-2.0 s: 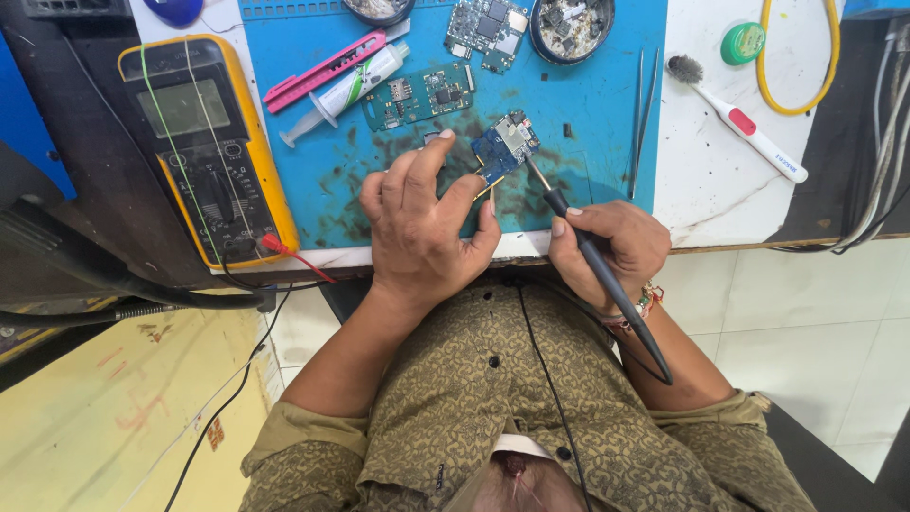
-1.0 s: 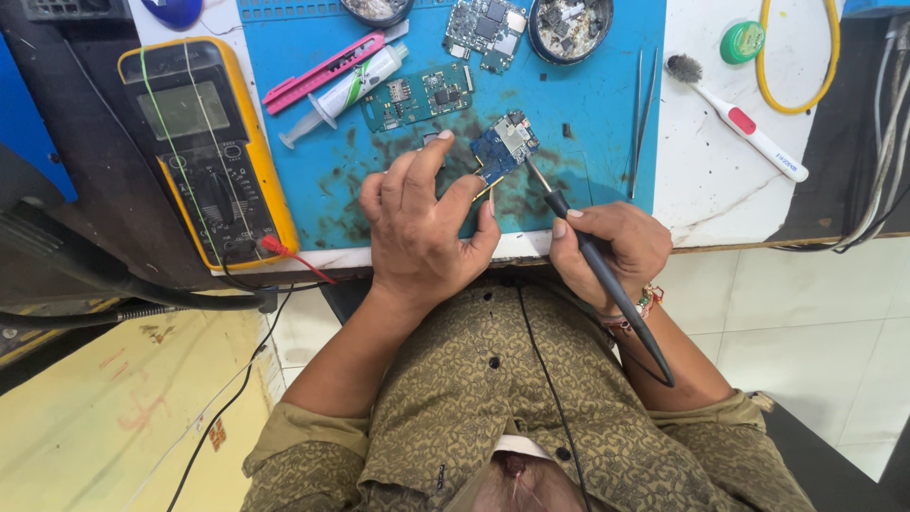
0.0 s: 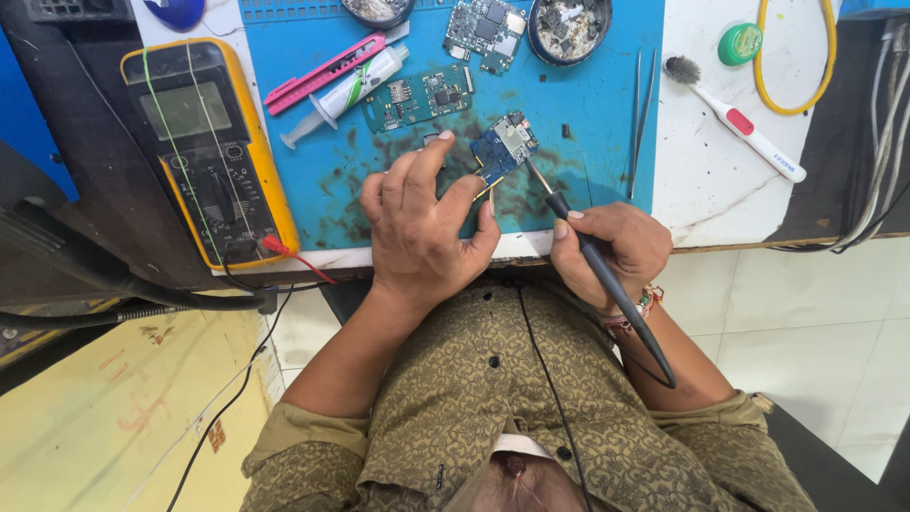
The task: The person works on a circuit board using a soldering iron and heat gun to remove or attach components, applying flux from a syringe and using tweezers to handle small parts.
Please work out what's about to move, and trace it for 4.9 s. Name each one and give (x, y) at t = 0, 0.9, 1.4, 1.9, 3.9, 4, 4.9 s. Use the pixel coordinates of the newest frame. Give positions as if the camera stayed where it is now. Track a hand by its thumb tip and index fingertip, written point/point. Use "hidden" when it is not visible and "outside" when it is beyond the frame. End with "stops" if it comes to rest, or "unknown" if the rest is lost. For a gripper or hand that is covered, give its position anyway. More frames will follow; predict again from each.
black soldering iron: (596, 260) (604, 263) (659, 152) (651, 114) (594, 268) stops
left hand: (486, 206)/(477, 178) (487, 205)/(476, 177) (482, 208)/(476, 166) (480, 212)/(474, 161) (494, 217)/(498, 183) stops
right hand: (564, 219)/(578, 218) (577, 223)/(591, 221) (627, 117)/(649, 110) (601, 71)/(614, 66) (560, 229)/(576, 227) stops

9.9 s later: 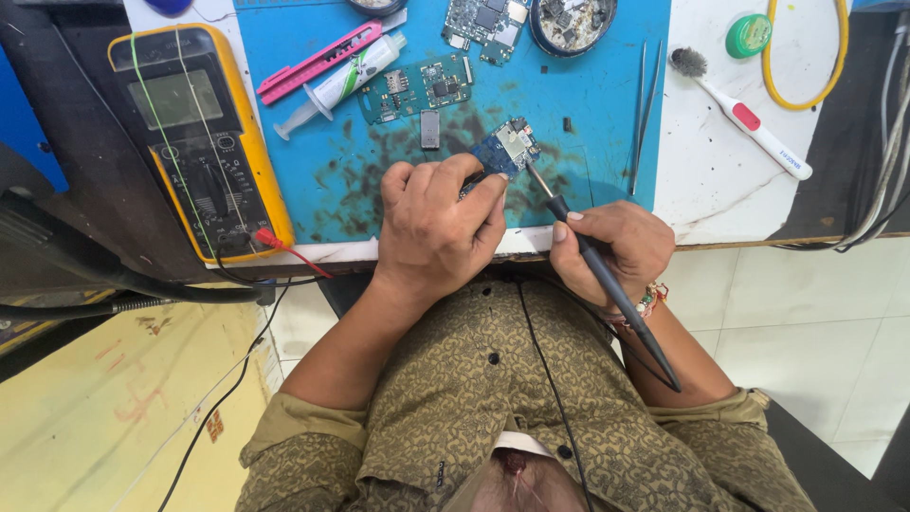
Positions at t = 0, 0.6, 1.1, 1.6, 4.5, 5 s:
blue circuit board: (496, 152) (496, 152) (497, 152) (497, 152) (451, 186) (441, 231)
left hand: (498, 200)/(501, 179) (498, 200)/(501, 179) (498, 199)/(501, 178) (499, 200)/(501, 179) (412, 314)/(404, 313) (450, 261)/(434, 248)
right hand: (564, 220)/(578, 220) (563, 219)/(578, 219) (561, 217)/(577, 218) (560, 217)/(575, 216) outside (423, 174)/(432, 157)

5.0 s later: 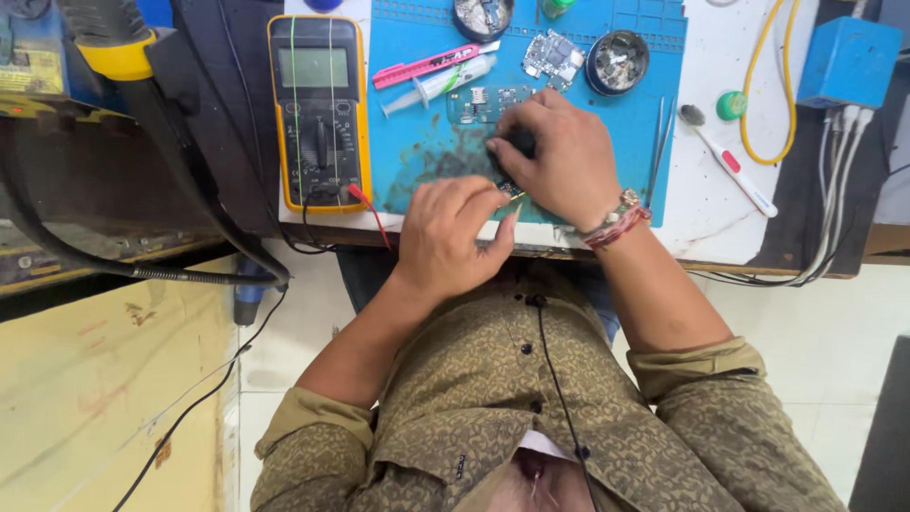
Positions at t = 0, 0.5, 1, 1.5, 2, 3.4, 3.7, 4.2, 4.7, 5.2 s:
blue circuit board: (509, 188) (550, 150) (549, 154) (545, 148) (546, 148) (545, 148) (546, 146) (550, 148) (559, 154) (567, 153)
small rectangular metal shield: (500, 113) (500, 113) (614, 146) (572, 141) (574, 134) (575, 128) (566, 133) stops
left hand: (513, 216)/(504, 199) (533, 195)/(518, 152) (521, 184)/(523, 152) (522, 183)/(522, 148) (522, 182)/(522, 147) (520, 182)/(519, 148) (518, 184)/(518, 139) (517, 188)/(511, 146) (550, 215)/(527, 189) (233, 170)/(185, 168)
right hand: (495, 143)/(505, 130) (636, 178)/(642, 134) (613, 168)/(626, 126) (568, 166)/(576, 122) (574, 159)/(576, 128) (578, 154)/(574, 128) (605, 144)/(594, 125) (632, 127)/(628, 113) (634, 123)/(635, 111) (553, 189)/(596, 158)

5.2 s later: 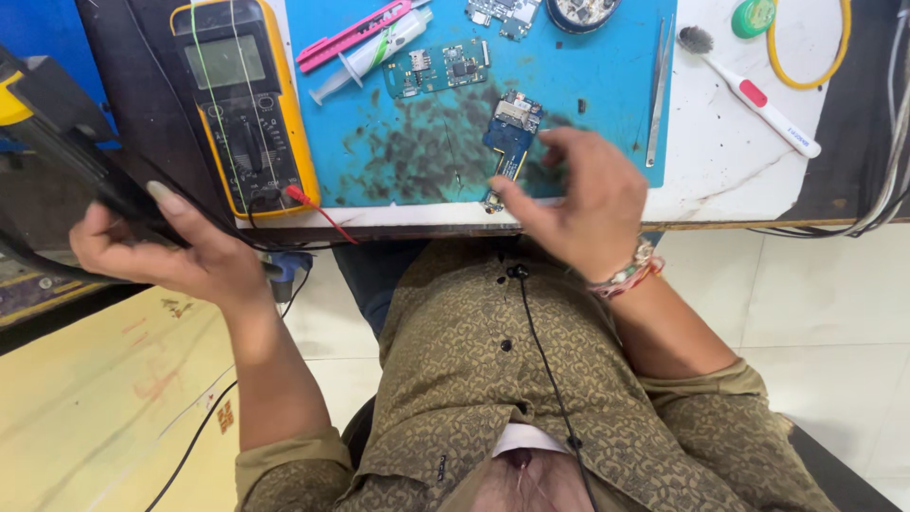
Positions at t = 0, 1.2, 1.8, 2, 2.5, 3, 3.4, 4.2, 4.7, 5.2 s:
blue circuit board: (509, 141) (509, 141) (509, 141) (509, 141) (509, 141) (509, 141) (509, 141) (500, 123) stops
black and yellow heat gun: (71, 154) (356, 196) (423, 182) (342, 166) (283, 117) (304, 132) (270, 160) (242, 158) (251, 157) (250, 158)
metal tweezers: (658, 92) (658, 92) (658, 92) (658, 92) (658, 92) (665, 98) (688, 114) (557, 166) (550, 162) (545, 162)
left hand: (165, 200)/(119, 204) (356, 263)/(304, 241) (415, 275)/(355, 195) (320, 259)/(278, 171) (243, 121)/(250, 120) (331, 85)/(328, 107) (288, 148)/(290, 169) (304, 167)/(306, 191) (312, 162)/(311, 186) (316, 165)/(315, 189)
right hand: (505, 176)/(548, 138) (477, 262)/(464, 263) (373, 231)/(357, 210) (432, 216)/(427, 201) (548, 160)/(577, 126) (672, 135)/(674, 137) (685, 112)/(699, 107) (527, 146)/(535, 145) (518, 147)/(525, 143) (511, 147)/(516, 142)

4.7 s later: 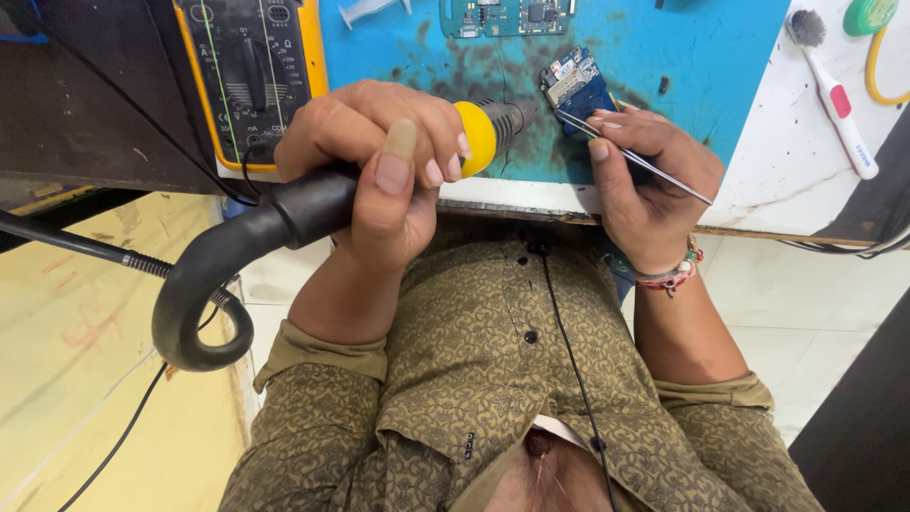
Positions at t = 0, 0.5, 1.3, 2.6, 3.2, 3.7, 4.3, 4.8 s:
black and yellow heat gun: (398, 165) (398, 167) (404, 168) (409, 172) (408, 173) (411, 172) (417, 171) (424, 147)
metal tweezers: (633, 158) (625, 156) (657, 135) (642, 147) stops
left hand: (401, 141)/(387, 169) (406, 146)/(392, 173) (413, 148)/(398, 171) (418, 159)/(402, 176) (423, 162)/(407, 178) (423, 159)/(406, 176) (435, 160)/(413, 177) (497, 80)/(463, 123)
right hand: (598, 133)/(608, 130) (589, 132)/(597, 127) (630, 119)/(640, 107) (608, 125)/(617, 122) (608, 125)/(614, 122) (605, 125)/(613, 122) (599, 126)/(609, 118) (597, 129)/(607, 118)

